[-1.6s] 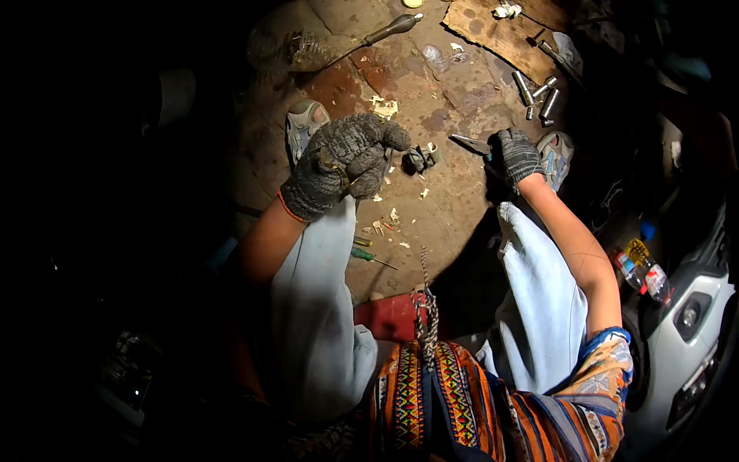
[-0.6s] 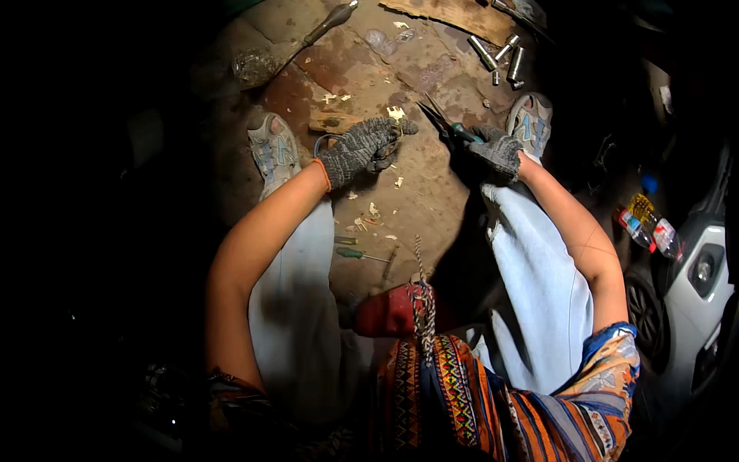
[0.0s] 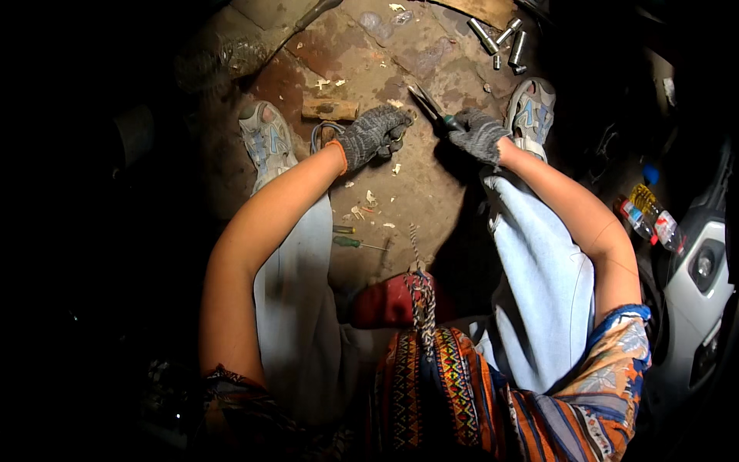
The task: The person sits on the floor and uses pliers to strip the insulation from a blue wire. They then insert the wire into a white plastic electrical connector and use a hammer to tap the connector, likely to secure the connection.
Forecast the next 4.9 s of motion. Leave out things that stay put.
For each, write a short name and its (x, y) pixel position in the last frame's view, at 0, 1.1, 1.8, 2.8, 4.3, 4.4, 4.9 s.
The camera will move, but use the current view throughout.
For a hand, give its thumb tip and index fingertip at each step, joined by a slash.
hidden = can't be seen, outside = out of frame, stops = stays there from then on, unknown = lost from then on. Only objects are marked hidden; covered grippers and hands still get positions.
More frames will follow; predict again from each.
green-handled needle-nose pliers: (440, 117) (429, 120) (431, 94) (515, 101) (437, 134) stops
small cylindrical motor with blue wires: (323, 134) (328, 134) (346, 147) (369, 162) (348, 199) stops
white plastic electrical connector: (397, 105) (401, 103) (412, 102) (450, 108) (406, 137) stops
left hand: (403, 117)/(414, 122) (401, 112)/(399, 124) (431, 115)/(429, 118) (459, 126)/(470, 122) (417, 154)/(417, 142) (418, 145)/(421, 139) (415, 160)/(416, 146)
right hand: (449, 135)/(456, 129) (458, 150)/(443, 141) (474, 88)/(440, 98) (490, 121)/(484, 113) (425, 151)/(431, 146) (440, 148)/(430, 136) (427, 149)/(432, 144)

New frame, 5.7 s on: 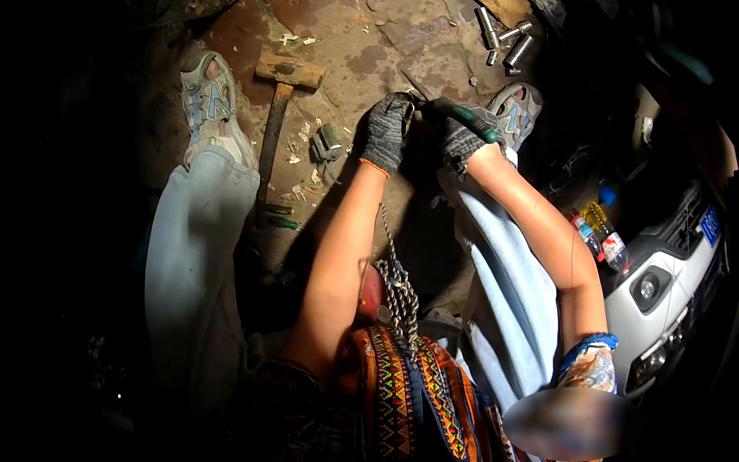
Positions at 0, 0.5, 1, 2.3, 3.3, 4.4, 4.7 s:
green-handled needle-nose pliers: (441, 105) (464, 99) (442, 89) (476, 111) (478, 102) (447, 89) (452, 94)
small cylindrical motor with blue wires: (327, 148) (320, 148) (316, 148) (312, 143) (330, 130) (298, 118) (314, 117)
white plastic electrical connector: (412, 95) (416, 92) hidden (422, 107) hidden hidden hidden
left hand: (406, 116)/(410, 99) (418, 109)/(418, 95) (399, 107)/(400, 91) (421, 125)/(418, 114) (430, 146)/(431, 132) (412, 109)/(411, 106) (428, 111)/(427, 111)
right hand: (426, 116)/(435, 116) (451, 118)/(442, 102) (422, 106)/(425, 95) (453, 126)/(453, 116) (464, 121)/(454, 106) (431, 111)/(440, 105) (435, 114)/(443, 109)

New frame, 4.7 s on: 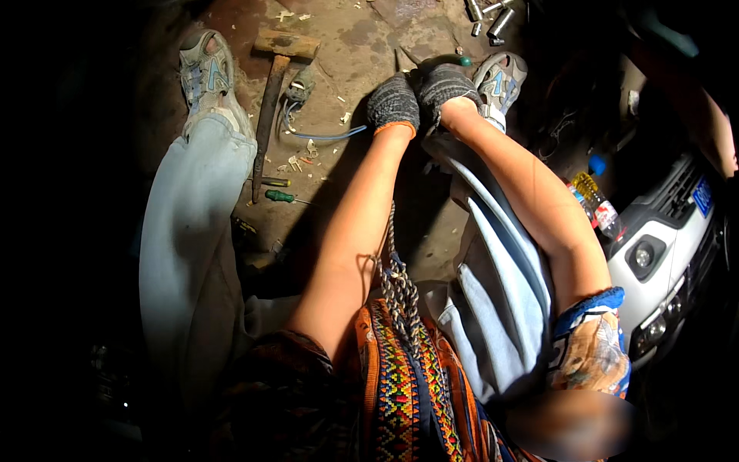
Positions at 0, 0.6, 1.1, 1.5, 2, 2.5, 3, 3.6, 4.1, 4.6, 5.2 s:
green-handled needle-nose pliers: (427, 65) (434, 66) (473, 62) (484, 86) (478, 80) (458, 59) (457, 61) (444, 63) (468, 89) (467, 107) (468, 111)
small cylindrical motor with blue wires: (296, 97) (319, 91) (354, 134) (347, 135) (340, 132) (326, 136) (325, 136) (319, 139) (320, 133) (313, 124) (336, 131)
white plastic electrical connector: hidden hidden (413, 100) (416, 84) (420, 76) (402, 68) (409, 72) (395, 65) (415, 76) (415, 91) (428, 75)
left hand: (405, 83)/(405, 84) (415, 79)/(415, 79) (422, 119)/(422, 109) (417, 108)/(418, 94) (417, 96)/(414, 86) (404, 89)/(404, 81) (410, 90)/(411, 85) (398, 84)/(401, 79) (411, 99)/(414, 91) (402, 113)/(403, 101) (419, 106)/(426, 90)
right hand: (412, 84)/(419, 80) (416, 78)/(426, 77) (457, 80)/(446, 65) (457, 102)/(460, 100) (450, 91)/(469, 98) (449, 84)/(462, 61) (453, 80)/(468, 59) (445, 94)/(457, 63) (477, 117)/(467, 93) (482, 130)/(476, 111) (466, 133)/(476, 144)

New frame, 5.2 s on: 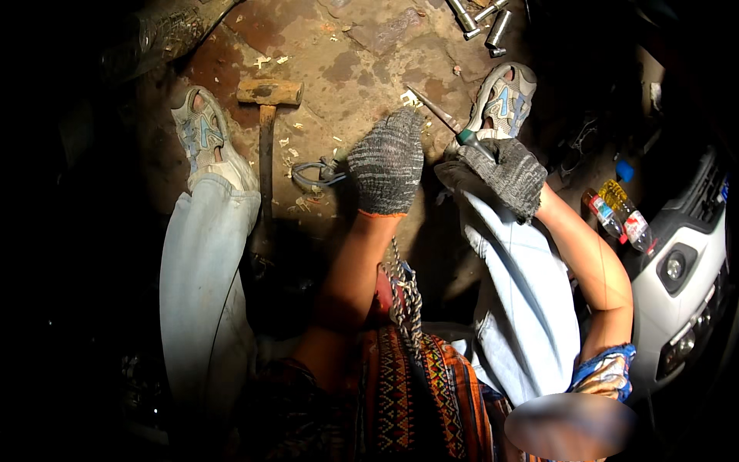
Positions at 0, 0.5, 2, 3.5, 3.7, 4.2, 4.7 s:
green-handled needle-nose pliers: (462, 134) (490, 75) (439, 72) stops
small cylindrical motor with blue wires: (319, 173) (330, 175) (332, 158) (370, 91) (385, 89) (377, 97) (392, 92)
white plastic electrical connector: (410, 98) (443, 18) (371, 60) stops
left hand: (407, 134)/(413, 114) (402, 139)/(405, 124) (414, 203)/(427, 192) (386, 102)/(385, 69) (389, 118)/(381, 64) (356, 91)/(355, 66) (394, 109)/(393, 91)
right hand: (462, 160)/(478, 169) (486, 100)/(473, 121) (451, 197)/(449, 180) (377, 175)/(362, 118) (421, 76)/(429, 54) (446, 57)/(435, 62) (455, 61)/(458, 55)

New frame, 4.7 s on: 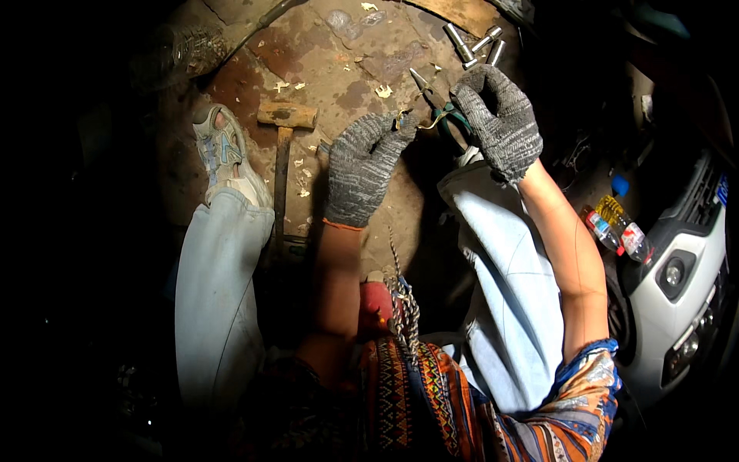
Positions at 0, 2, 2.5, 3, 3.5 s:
small cylindrical motor with blue wires: (404, 121) (370, 157) (358, 162) (353, 160) (332, 130)
right hand: (459, 94)/(462, 89) (439, 145)/(427, 128) (430, 128)/(421, 129) (429, 126)/(421, 135) (401, 100)/(394, 110)

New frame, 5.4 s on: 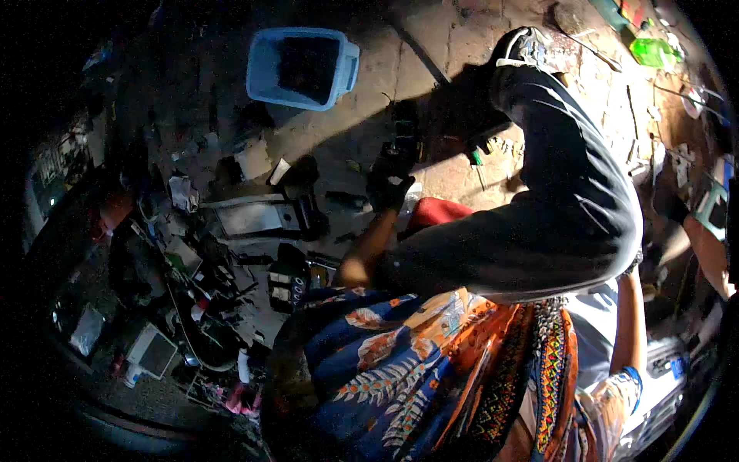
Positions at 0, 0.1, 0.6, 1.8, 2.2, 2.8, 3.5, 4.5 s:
small cylindrical motor with blue wires: hidden hidden (603, 203) (573, 155) (580, 170) (583, 167) (589, 182) (593, 190)
right hand: (611, 207)/(605, 198) (611, 211)/(603, 204) (643, 207)/(632, 198) (605, 106)/(598, 107) (606, 109)/(608, 106) (601, 111)/(607, 112) (595, 117)/(602, 114) (597, 123)/(598, 118)

